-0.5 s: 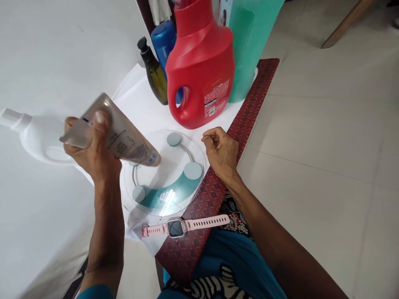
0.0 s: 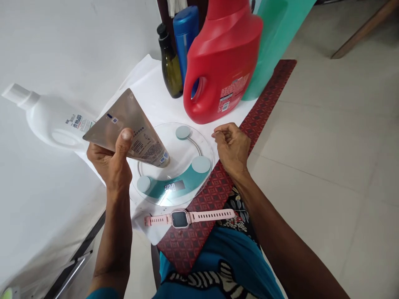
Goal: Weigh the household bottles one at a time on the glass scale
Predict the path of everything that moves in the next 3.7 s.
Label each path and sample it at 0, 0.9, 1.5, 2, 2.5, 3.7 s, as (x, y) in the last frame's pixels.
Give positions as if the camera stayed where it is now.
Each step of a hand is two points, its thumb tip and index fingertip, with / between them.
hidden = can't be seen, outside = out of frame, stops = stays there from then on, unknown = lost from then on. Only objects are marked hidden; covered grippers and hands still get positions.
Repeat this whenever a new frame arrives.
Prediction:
beige lotion tube: (129, 134) (97, 127) (75, 128) (76, 125) (84, 116) (84, 116)
large red detergent jug: (221, 62) (221, 62) (221, 62) (221, 62) (221, 62) (186, 20)
left hand: (132, 127)/(122, 133) (116, 135)/(108, 138) (82, 127)/(75, 137) (85, 126)/(78, 137) (141, 107)/(98, 86) (173, 39)/(150, 87)

